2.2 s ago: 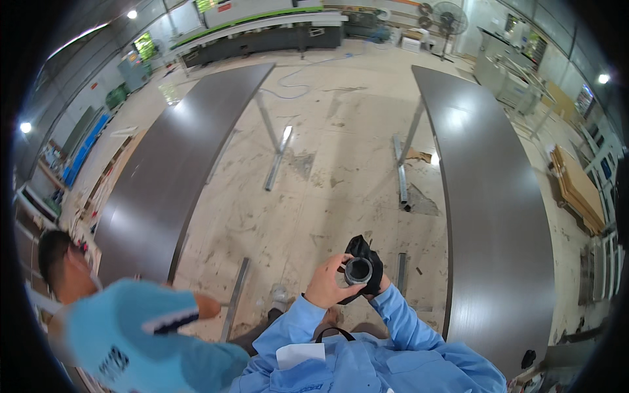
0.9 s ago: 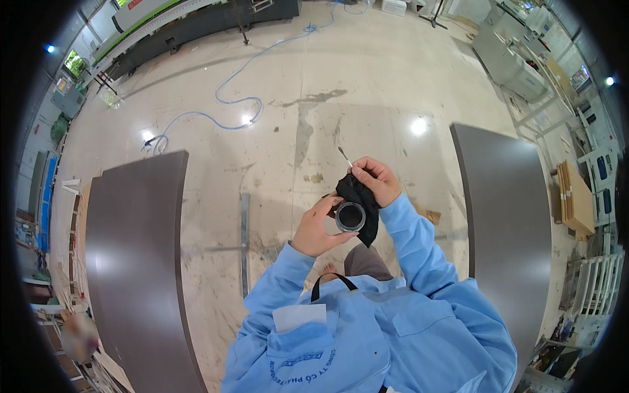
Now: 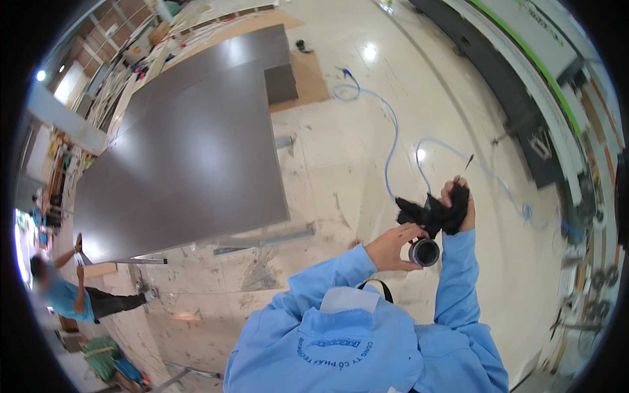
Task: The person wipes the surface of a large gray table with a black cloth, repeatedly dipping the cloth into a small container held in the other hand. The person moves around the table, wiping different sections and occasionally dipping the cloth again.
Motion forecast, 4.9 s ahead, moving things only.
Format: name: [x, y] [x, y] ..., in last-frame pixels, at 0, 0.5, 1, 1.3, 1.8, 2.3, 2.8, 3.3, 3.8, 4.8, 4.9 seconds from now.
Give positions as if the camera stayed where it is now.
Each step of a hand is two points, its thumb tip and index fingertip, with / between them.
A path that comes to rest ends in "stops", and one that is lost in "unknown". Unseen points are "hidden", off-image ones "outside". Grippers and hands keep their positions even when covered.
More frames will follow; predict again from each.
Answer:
small jar of dark paint: [424, 253] [413, 132] [359, 76] [312, 56] [265, 39] [258, 33] [268, 38] [273, 47] [274, 54] [282, 55] [280, 56]
black cloth: [437, 213] [408, 123] [369, 63] [346, 52] [315, 28] [272, 9] [274, 22] [279, 21] [281, 24] stops
small thin brush: [467, 167] [394, 103] [354, 46] [324, 42] [299, 24] [261, 14] [266, 27] [271, 29] [270, 33] [279, 34] [278, 33]
left hand: [415, 269]/[426, 238] [416, 147]/[411, 122] [369, 83]/[346, 67] [323, 58]/[298, 52] [275, 38]/[257, 40] [265, 31]/[251, 35] [275, 40]/[261, 38] [279, 46]/[267, 48] [281, 52]/[268, 56] [288, 53]/[274, 57] [287, 54]/[273, 57]
right hand: [462, 185]/[454, 184] [405, 113]/[399, 113] [358, 50]/[357, 54] [332, 42]/[331, 44] [304, 25]/[303, 26] [264, 10]/[262, 10] [267, 23]/[265, 23] [271, 24]/[270, 24] [271, 27]/[271, 27] [279, 29]/[278, 29] [279, 28]/[278, 29]

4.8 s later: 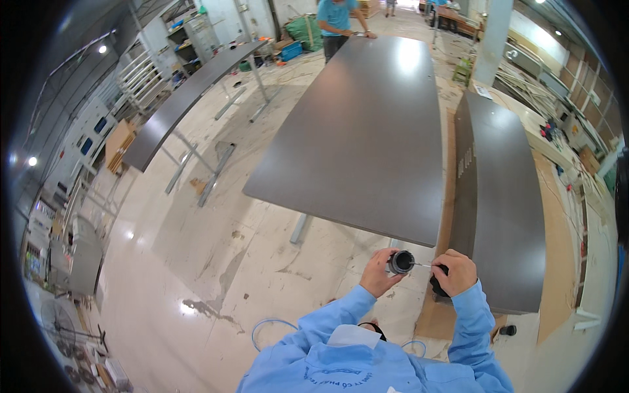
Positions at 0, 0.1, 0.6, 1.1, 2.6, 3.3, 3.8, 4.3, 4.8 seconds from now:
small jar of dark paint: [400, 262] [400, 260] [380, 248] [359, 250] [371, 260] [363, 261] [353, 262] [332, 260] [311, 260]
black cloth: [438, 281] [438, 281] [402, 290] [400, 272] [401, 260] [412, 262] [394, 263] [394, 263] [384, 259]
small thin brush: [422, 264] [423, 263] [396, 262] [420, 263] [418, 250] [422, 249] [394, 245] [406, 251] [394, 248]
left hand: [403, 273]/[398, 251] [402, 271]/[398, 249] [380, 260]/[384, 237] [355, 265]/[365, 239] [367, 275]/[377, 248] [360, 276]/[369, 249] [350, 277]/[358, 251] [330, 274]/[336, 248] [310, 273]/[315, 250]
right hand: [433, 268]/[435, 267] [433, 267]/[434, 266] [404, 280]/[407, 278] [411, 268]/[412, 268] [412, 254]/[412, 254] [414, 256]/[417, 255] [399, 254]/[401, 252] [396, 257]/[398, 255] [391, 256]/[393, 254]

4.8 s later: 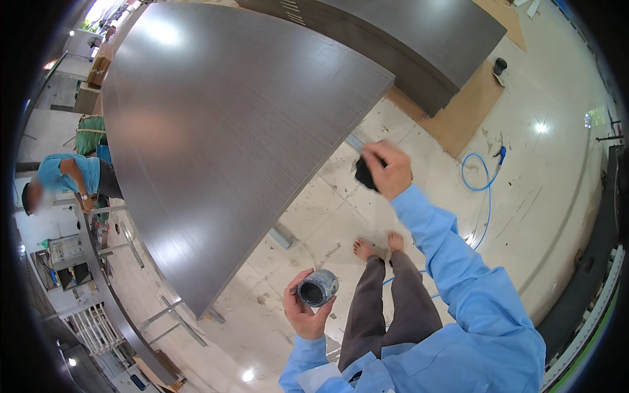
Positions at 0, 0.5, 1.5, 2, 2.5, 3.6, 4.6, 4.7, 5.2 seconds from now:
small jar of dark paint: [317, 288] [326, 306] [316, 321] [303, 332] [307, 323] [308, 324] [297, 340] stops
black cloth: [367, 172] [351, 199] [342, 205] [332, 211] [371, 173] [327, 106] [320, 224] [309, 236] [295, 248]
small thin brush: [356, 146] [327, 181] [334, 167] [323, 183] [351, 147] [289, 83] [305, 198] [296, 220] [280, 232]
left hand: [337, 297]/[303, 275] [345, 312]/[310, 295] [332, 327]/[302, 312] [320, 337]/[290, 323] [325, 328]/[293, 312] [327, 329]/[294, 314] [315, 343]/[283, 332] [314, 345]/[283, 333] [310, 349]/[282, 338]
right hand: [368, 158]/[366, 153] [348, 176]/[347, 173] [336, 185]/[333, 180] [332, 190]/[331, 185] [368, 149]/[367, 143] [313, 93]/[315, 90] [317, 211]/[317, 208] [307, 219]/[307, 216] [294, 231]/[293, 229]

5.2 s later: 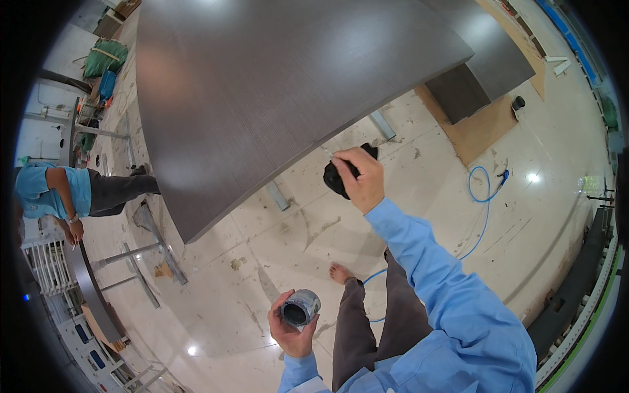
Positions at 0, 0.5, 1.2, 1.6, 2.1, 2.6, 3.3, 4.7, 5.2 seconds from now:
small jar of dark paint: [300, 309] [285, 311] [276, 327] [274, 330] [256, 334] [248, 338] [251, 341] stops
black cloth: [339, 176] [328, 185] [307, 204] [281, 219] [277, 224] [232, 258] [228, 263] [226, 260] [236, 252]
small thin brush: [327, 153] [322, 155] [303, 177] [272, 195] [270, 198] [217, 235] [214, 238] [213, 241] [213, 230]
left hand: [319, 316]/[284, 297] [304, 318]/[271, 300] [295, 331]/[263, 318] [293, 333]/[261, 321] [273, 339]/[246, 325] [263, 343]/[237, 330] [265, 347]/[240, 333] stops
right hand: [344, 156]/[345, 153] [320, 173]/[321, 169] [310, 181]/[310, 177] [278, 200]/[278, 195] [272, 206]/[271, 201] [230, 241]/[228, 237] [223, 248]/[222, 244] [221, 246]/[218, 242] [227, 237]/[225, 234]

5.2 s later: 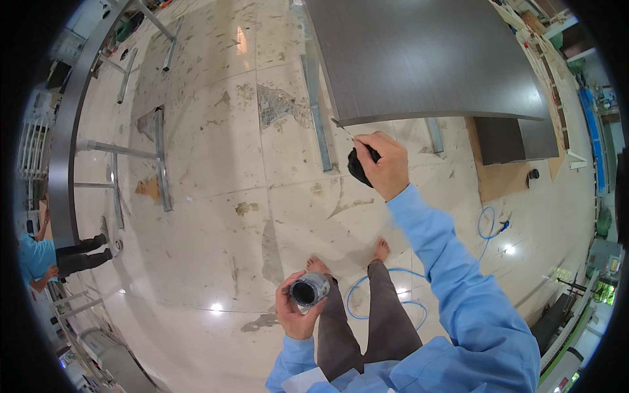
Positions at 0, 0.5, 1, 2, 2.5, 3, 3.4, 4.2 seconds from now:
small jar of dark paint: [308, 291] [307, 291] [307, 290] [247, 290] [179, 205] [162, 55] outside outside
black cloth: [360, 165] [365, 169] [337, 182] [345, 117] [337, 49] outside [304, 18] outside
small thin brush: [345, 131] [362, 135] [320, 148] hidden hidden hidden hidden hidden
left hand: [327, 300]/[296, 277] [326, 301]/[295, 277] [326, 301]/[294, 277] [267, 297]/[234, 278] [196, 208]/[171, 193] [173, 57]/[156, 51] outside outside
right hand: [360, 144]/[360, 140] [369, 146]/[370, 142] [335, 165]/[336, 162] [322, 87]/[324, 84] [314, 21]/[314, 21] outside [305, 12]/[305, 7] outside

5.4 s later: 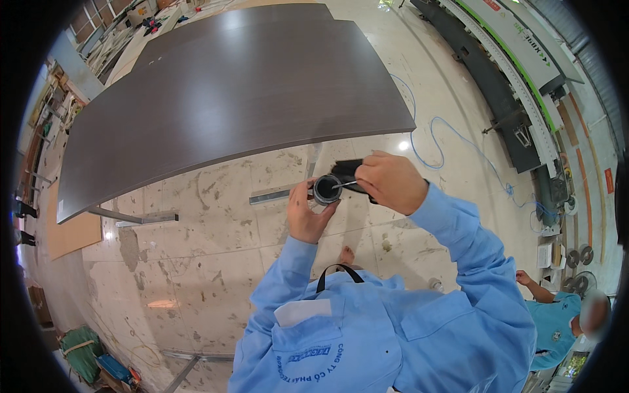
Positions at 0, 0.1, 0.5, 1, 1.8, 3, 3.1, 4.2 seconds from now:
small jar of dark paint: [326, 190] [325, 192] [326, 195] [350, 189] [320, 202] [325, 216] [325, 215] [301, 227]
black cloth: [350, 175] [359, 194] [371, 206] [398, 204] [405, 168] [400, 151] [396, 153] [365, 159]
small thin brush: [344, 185] [346, 179] [351, 193] [378, 187] [413, 146] [406, 134] [397, 137] [372, 141]
left hand: [336, 201]/[317, 180] [335, 201]/[316, 181] [336, 203]/[319, 184] [357, 201]/[342, 181] [329, 212]/[315, 188] [333, 228]/[321, 204] [333, 228]/[321, 204] [311, 239]/[296, 216]
right hand: [361, 181]/[365, 179] [363, 184]/[365, 182] [370, 195]/[373, 191] [391, 192]/[392, 188] [414, 154]/[412, 155] [405, 140]/[403, 140] [400, 141]/[399, 141] [367, 148]/[368, 147]

